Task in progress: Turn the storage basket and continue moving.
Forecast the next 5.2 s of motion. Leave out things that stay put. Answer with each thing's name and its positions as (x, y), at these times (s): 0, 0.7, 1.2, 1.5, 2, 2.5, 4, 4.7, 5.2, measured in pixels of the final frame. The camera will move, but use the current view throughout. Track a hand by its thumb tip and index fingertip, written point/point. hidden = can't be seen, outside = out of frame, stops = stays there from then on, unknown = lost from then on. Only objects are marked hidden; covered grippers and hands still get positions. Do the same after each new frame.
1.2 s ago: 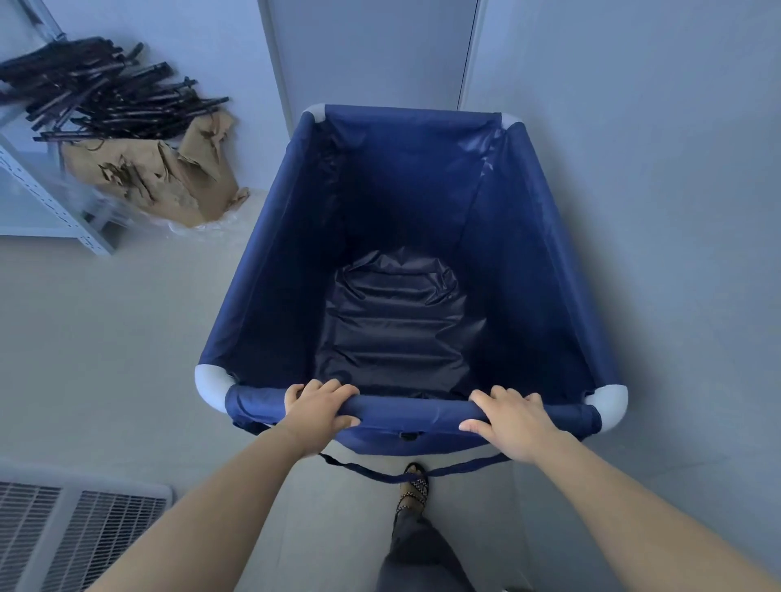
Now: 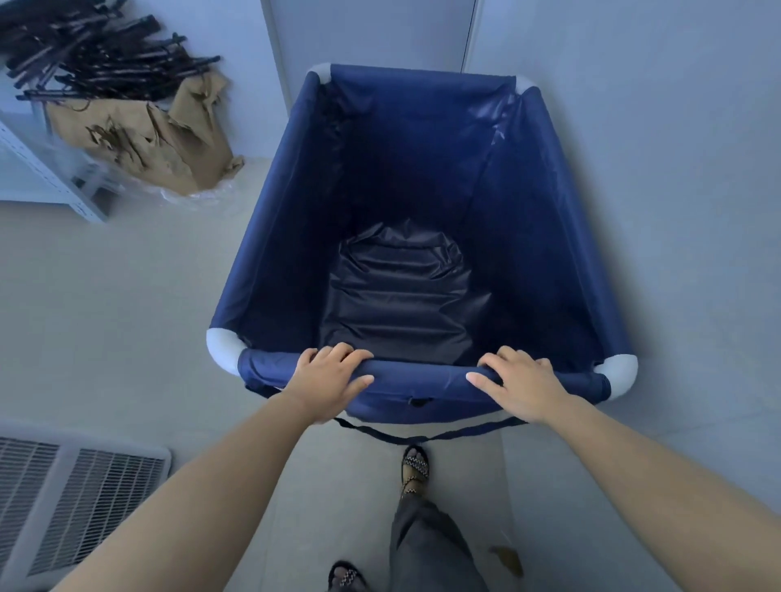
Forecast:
large navy fabric storage basket cart: (419, 232) (430, 224) (419, 214) (418, 215) (417, 214) (420, 212) (423, 205) stops
left hand: (368, 372)/(369, 351) (398, 350)/(381, 360) (380, 352)/(365, 348) (380, 353)/(365, 349) (378, 347)/(364, 344) (378, 346)/(364, 342) (350, 334)/(335, 331) (353, 330)/(336, 328) (351, 323)/(339, 323)
right hand: (471, 372)/(482, 372) (474, 356)/(491, 367) (470, 360)/(495, 352) (467, 363)/(495, 357) (465, 361)/(486, 351) (464, 359)/(487, 351) (444, 332)/(465, 348) (443, 335)/(464, 346) (443, 319)/(463, 340)

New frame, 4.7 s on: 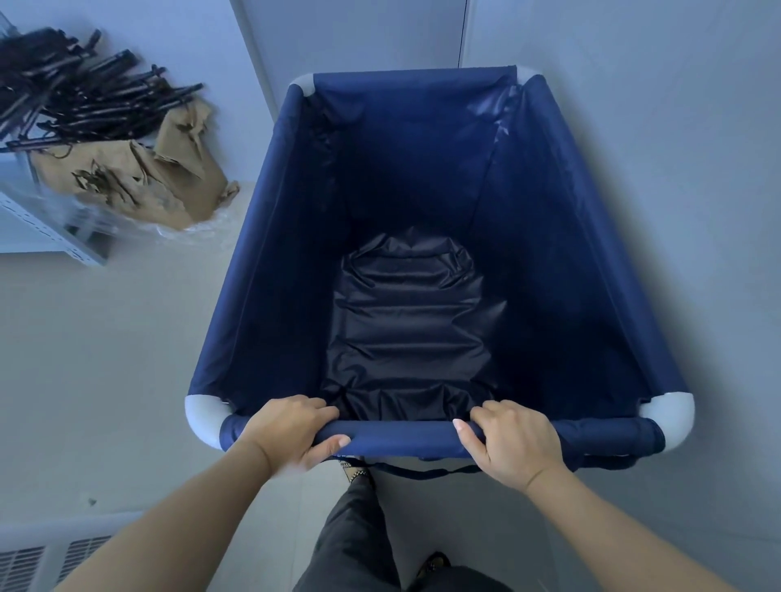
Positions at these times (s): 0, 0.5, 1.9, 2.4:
large navy fabric storage basket cart: (427, 265) (428, 259) (427, 251) (420, 242)
left hand: (347, 436)/(329, 423) (344, 431)/(332, 416) (341, 415)/(339, 395) (346, 413)/(332, 401)
right hand: (461, 427)/(489, 443) (459, 413)/(486, 436) (457, 400)/(483, 423) (457, 402)/(483, 421)

